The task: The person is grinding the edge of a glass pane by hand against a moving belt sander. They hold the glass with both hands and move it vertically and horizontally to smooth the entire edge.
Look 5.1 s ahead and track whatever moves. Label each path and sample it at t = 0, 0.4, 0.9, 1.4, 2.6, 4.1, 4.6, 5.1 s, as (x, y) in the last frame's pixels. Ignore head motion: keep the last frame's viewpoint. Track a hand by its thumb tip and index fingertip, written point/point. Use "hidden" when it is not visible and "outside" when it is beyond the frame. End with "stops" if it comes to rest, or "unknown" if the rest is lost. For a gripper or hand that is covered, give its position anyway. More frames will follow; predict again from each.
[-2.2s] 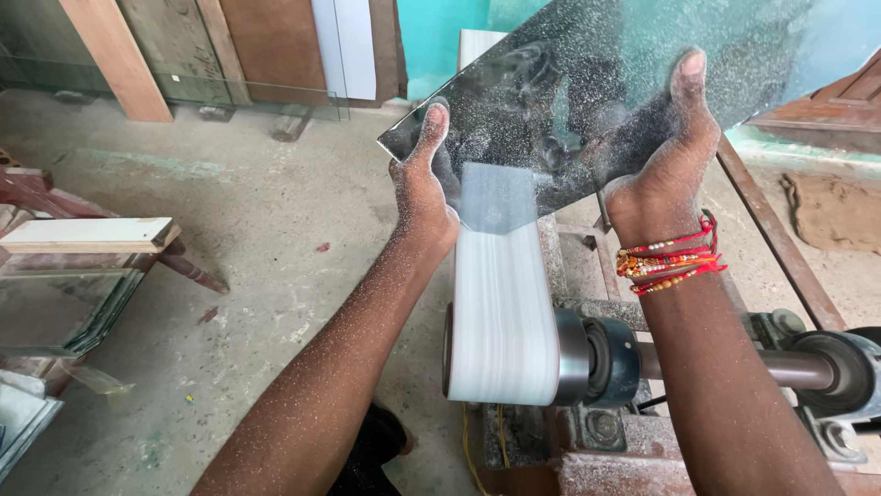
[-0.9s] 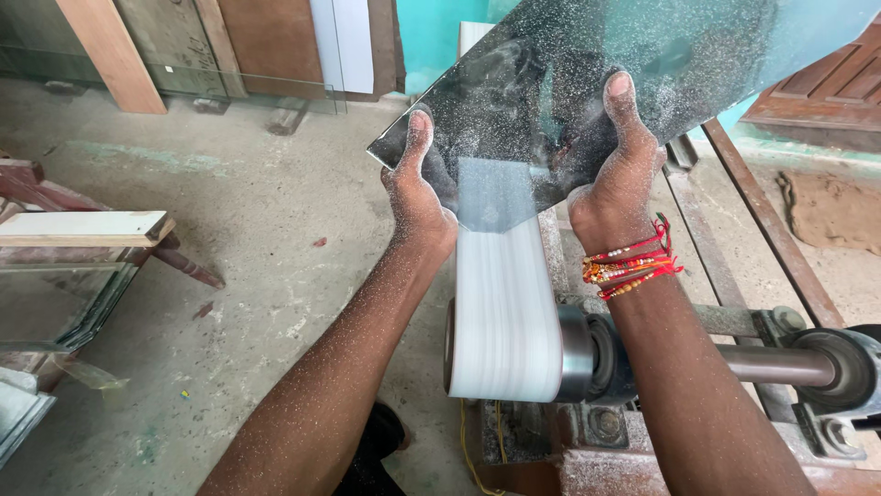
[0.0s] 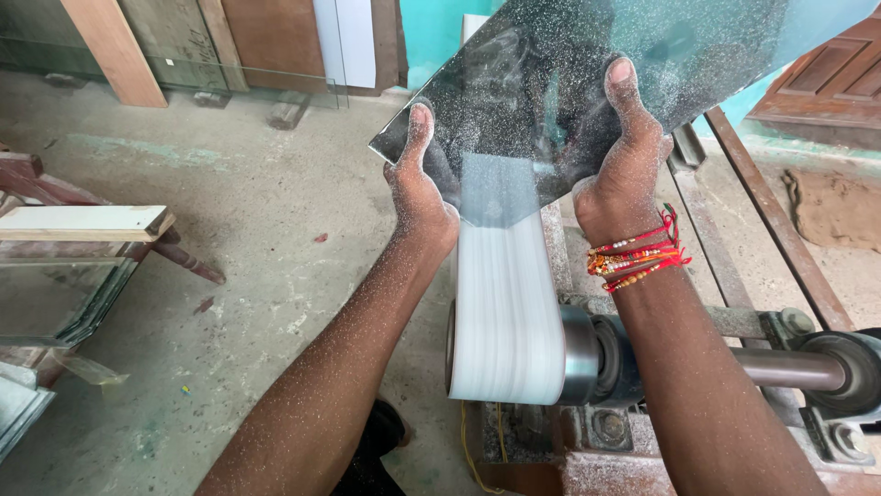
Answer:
left hand: (422, 111)/(430, 103) (428, 110)/(436, 103) (433, 108)/(438, 100) (434, 107)/(441, 101) (442, 101)/(444, 101) (440, 104)/(443, 102) stops

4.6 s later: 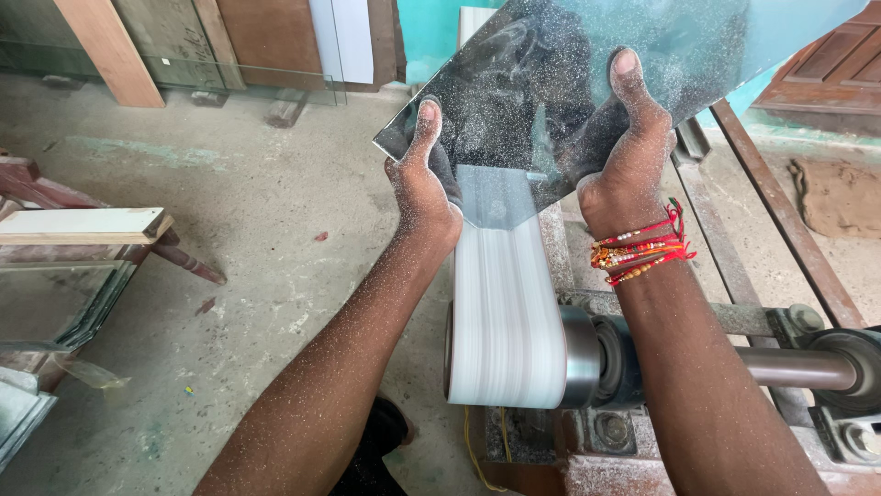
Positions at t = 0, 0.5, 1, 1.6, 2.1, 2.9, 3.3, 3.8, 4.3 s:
left hand: (434, 110)/(436, 108) (434, 110)/(431, 110) (433, 116)/(432, 111) (432, 115)/(432, 107) (432, 115)/(434, 114) (422, 115)/(424, 109) (422, 114)/(426, 109) (419, 115)/(422, 108) (414, 112)/(419, 107)
right hand: (623, 63)/(597, 51) (628, 69)/(608, 55) (630, 72)/(604, 52) (630, 69)/(609, 54) (626, 74)/(609, 50) (615, 72)/(593, 53) (618, 73)/(599, 51) (610, 75)/(591, 55) (608, 78)/(589, 59)

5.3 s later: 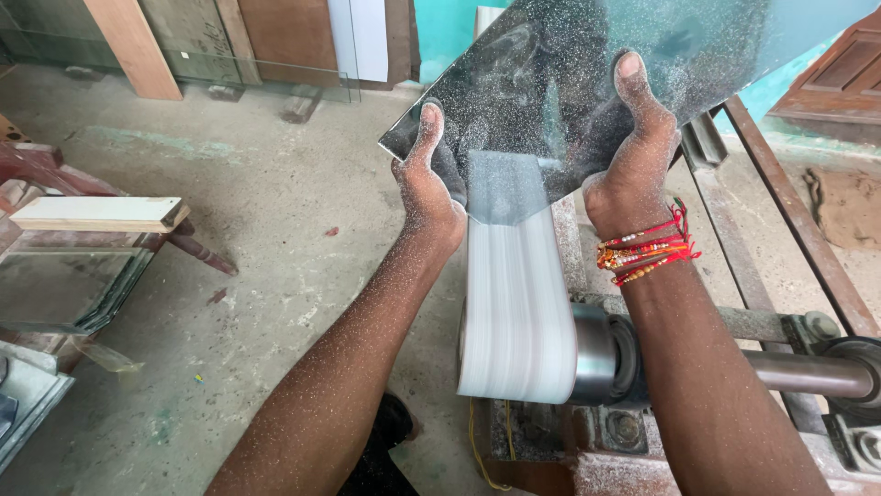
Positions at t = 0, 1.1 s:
right hand: (629, 65)/(605, 48) (648, 59)/(627, 40)

